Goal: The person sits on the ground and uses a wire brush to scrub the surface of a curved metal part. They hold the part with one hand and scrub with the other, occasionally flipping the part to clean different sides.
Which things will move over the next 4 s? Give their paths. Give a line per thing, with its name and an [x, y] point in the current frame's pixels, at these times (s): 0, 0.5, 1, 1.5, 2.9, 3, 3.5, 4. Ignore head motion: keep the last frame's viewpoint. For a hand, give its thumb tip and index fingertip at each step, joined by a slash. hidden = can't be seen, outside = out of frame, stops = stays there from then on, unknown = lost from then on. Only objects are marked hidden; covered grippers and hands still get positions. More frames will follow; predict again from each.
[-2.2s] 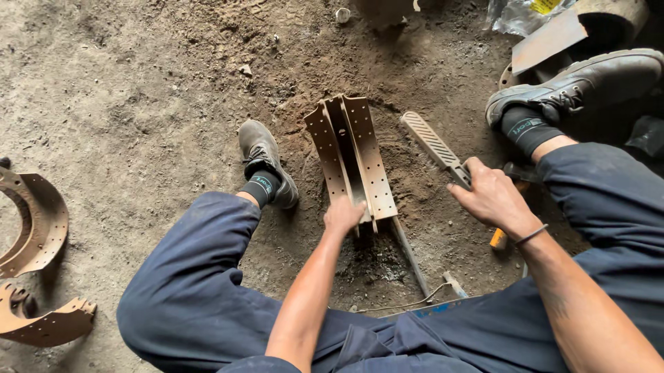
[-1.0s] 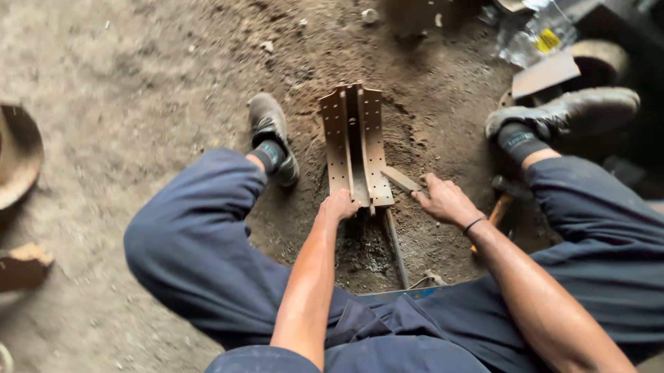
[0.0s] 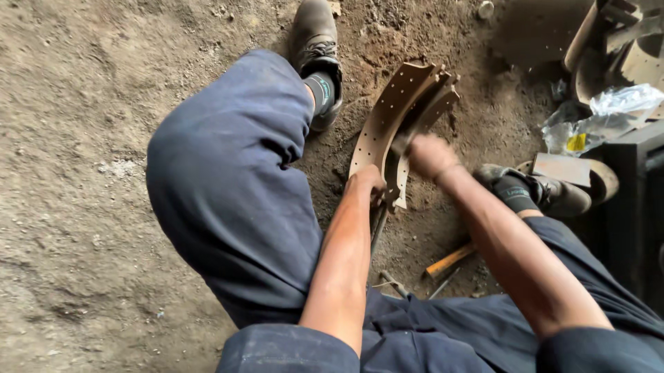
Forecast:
rusty curved metal brake shoe: [399, 130] [400, 125] [399, 134] [395, 131] [380, 127] [378, 123] [378, 130] [378, 135]
wire brush: [405, 145] [416, 124] [418, 130] [405, 134] [386, 150] [381, 159] [383, 146] [404, 117]
left hand: [384, 193]/[379, 194] [385, 192]/[381, 189] [381, 196]/[375, 189] [376, 197]/[372, 191] [353, 186]/[347, 187] [350, 185]/[352, 180] [346, 195]/[344, 184] [346, 196]/[343, 188]
right hand: [412, 155]/[409, 156] [424, 133]/[435, 135] [429, 125]/[421, 126] [419, 137]/[426, 140] [406, 180]/[400, 159] [415, 192]/[404, 166] [410, 178]/[395, 161] [437, 138]/[421, 120]

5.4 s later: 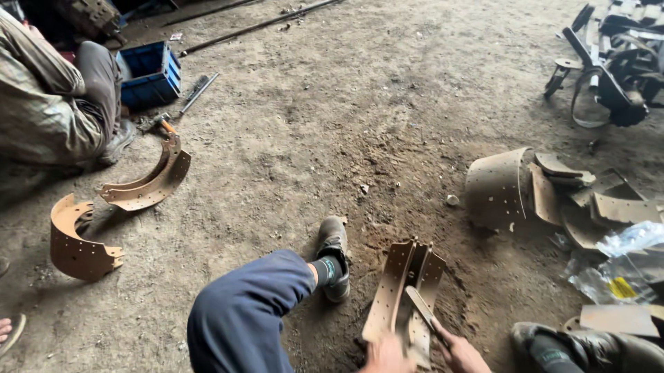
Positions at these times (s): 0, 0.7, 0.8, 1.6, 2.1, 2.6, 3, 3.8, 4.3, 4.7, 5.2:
rusty curved metal brake shoe: [407, 298] [408, 287] [410, 284] [440, 263] [442, 264] [434, 269] [430, 266] [433, 269] [436, 273] [437, 266] [436, 274]
wire brush: [425, 313] [414, 300] [415, 298] [426, 276] [424, 279] [434, 281] [417, 293] [431, 289] [430, 290] [430, 287] [441, 291]
left hand: [403, 337]/[387, 326] [411, 274]/[401, 240] [414, 271]/[403, 240] [477, 236]/[462, 196] [468, 242]/[450, 201] [467, 240]/[453, 206] [468, 246]/[453, 214] [474, 245]/[456, 220] [467, 246]/[451, 222] [465, 247]/[451, 221] [476, 252]/[456, 224]
right hand: [432, 339]/[429, 313] [421, 325]/[419, 307] [421, 322]/[419, 306] [425, 299]/[427, 283] [423, 300]/[426, 284] [436, 312]/[438, 296] [417, 306]/[415, 296] [432, 303]/[432, 285] [429, 311]/[433, 291] [436, 303]/[432, 293] [438, 299]/[434, 286]

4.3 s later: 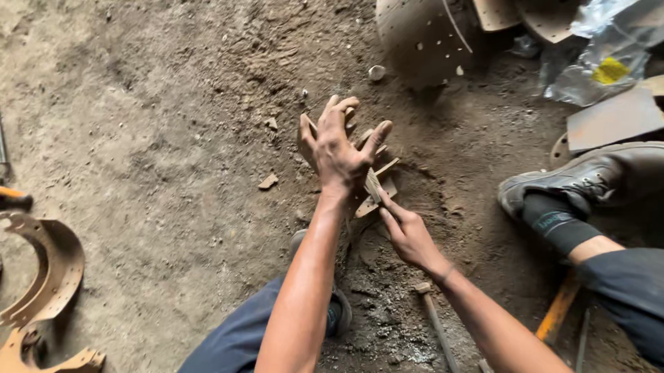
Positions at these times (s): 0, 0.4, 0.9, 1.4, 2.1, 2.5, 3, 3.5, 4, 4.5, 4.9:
rusty curved metal brake shoe: [365, 178] [363, 169] [364, 181] [361, 179] [361, 182] [364, 180] [367, 175] [338, 192] [346, 197] [335, 201] [342, 208]
wire brush: [376, 190] [378, 178] [392, 173] [388, 154] [377, 156] [386, 159] [397, 139] [379, 177] [373, 194] [383, 189] [396, 196]
left hand: [383, 122]/[352, 99] [383, 123]/[350, 98] [395, 127]/[356, 100] [385, 118]/[349, 93] [370, 129]/[347, 105] [380, 124]/[355, 102] [374, 125]/[351, 106] [305, 187]/[278, 170] [293, 199]/[295, 205] [303, 232]/[300, 225] [337, 269]/[329, 264]
right hand: [384, 213]/[379, 189] [392, 193]/[384, 181] [393, 184]/[385, 171] [411, 177]/[395, 175] [385, 169]/[382, 159] [390, 176]/[391, 170] [401, 155]/[401, 148] [399, 188]/[392, 180] [393, 206]/[386, 195] [396, 196]/[396, 190] [400, 206]/[404, 196]

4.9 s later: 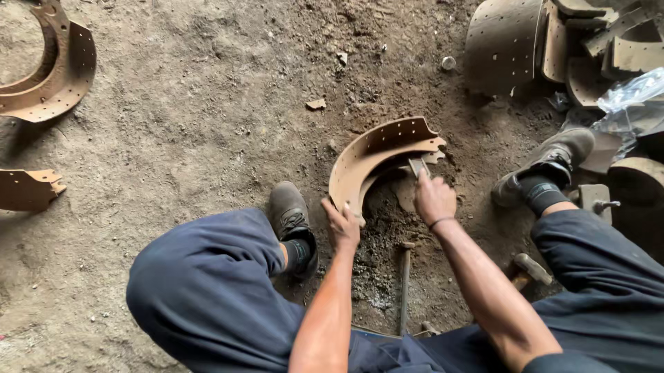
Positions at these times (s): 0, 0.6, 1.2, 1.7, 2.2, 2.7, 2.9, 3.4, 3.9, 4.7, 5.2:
rusty curved metal brake shoe: [373, 157] [399, 191] [392, 194] [390, 192] [394, 191] [397, 190] [395, 191] stops
wire brush: [420, 170] [423, 204] [412, 217] [401, 219] [403, 216] [397, 222] [393, 270] [397, 229] [397, 225] [391, 247] [397, 227]
left hand: [345, 206]/[333, 201] [376, 212]/[369, 189] [371, 199]/[367, 194] [370, 200]/[366, 196] [373, 199]/[370, 196] [376, 201]/[372, 193] [374, 199]/[370, 194] stops
right hand: [421, 178]/[424, 173] [417, 225]/[432, 204] [417, 212]/[402, 224] [410, 232]/[409, 231] [409, 234]/[413, 231] [408, 228]/[408, 236] [408, 273]/[417, 278] [416, 234]/[425, 234] [409, 227]/[421, 233] [404, 247]/[417, 256] [412, 234]/[423, 246]

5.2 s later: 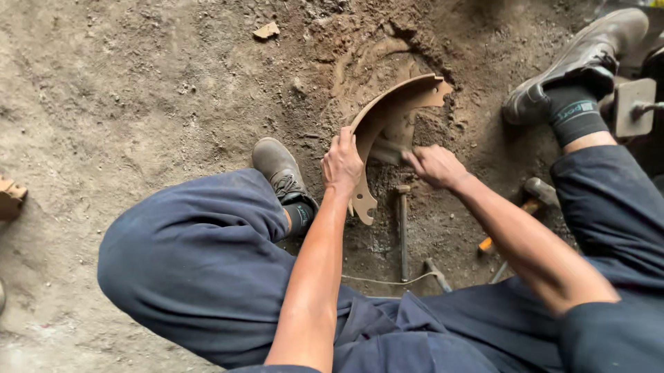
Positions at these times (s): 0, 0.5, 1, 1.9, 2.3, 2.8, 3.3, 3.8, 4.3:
wire brush: [390, 153] [386, 154] [385, 155] [386, 158] [391, 174] [393, 201] [389, 176] [402, 136] [390, 174]
right hand: [407, 160]/[421, 169] [401, 162]/[414, 173] [394, 161]/[406, 173] [402, 161]/[412, 170] [405, 169]/[417, 177] [413, 193]/[433, 193] [400, 172]/[422, 168] [405, 142]/[409, 154] [407, 173]/[422, 167]

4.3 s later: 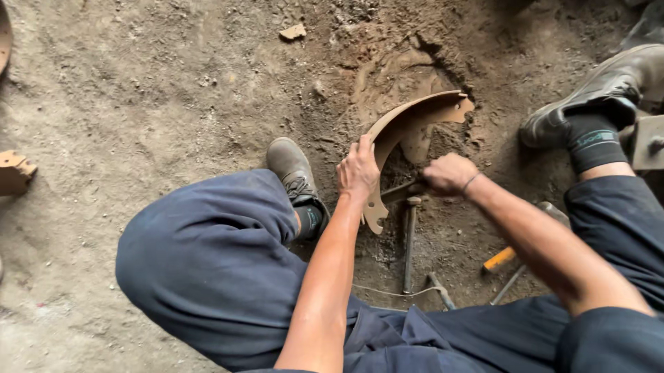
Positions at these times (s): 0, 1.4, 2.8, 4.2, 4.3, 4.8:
rusty curved metal brake shoe: [394, 133] [394, 125] [402, 125] [409, 125] stops
wire brush: [403, 190] [398, 175] [438, 135] [422, 138] [411, 139] [436, 139]
right hand: [421, 190]/[436, 186] [406, 186]/[419, 185] [447, 142]/[444, 160] [423, 145]/[410, 156] [418, 144]/[408, 154] [442, 148]/[426, 165]

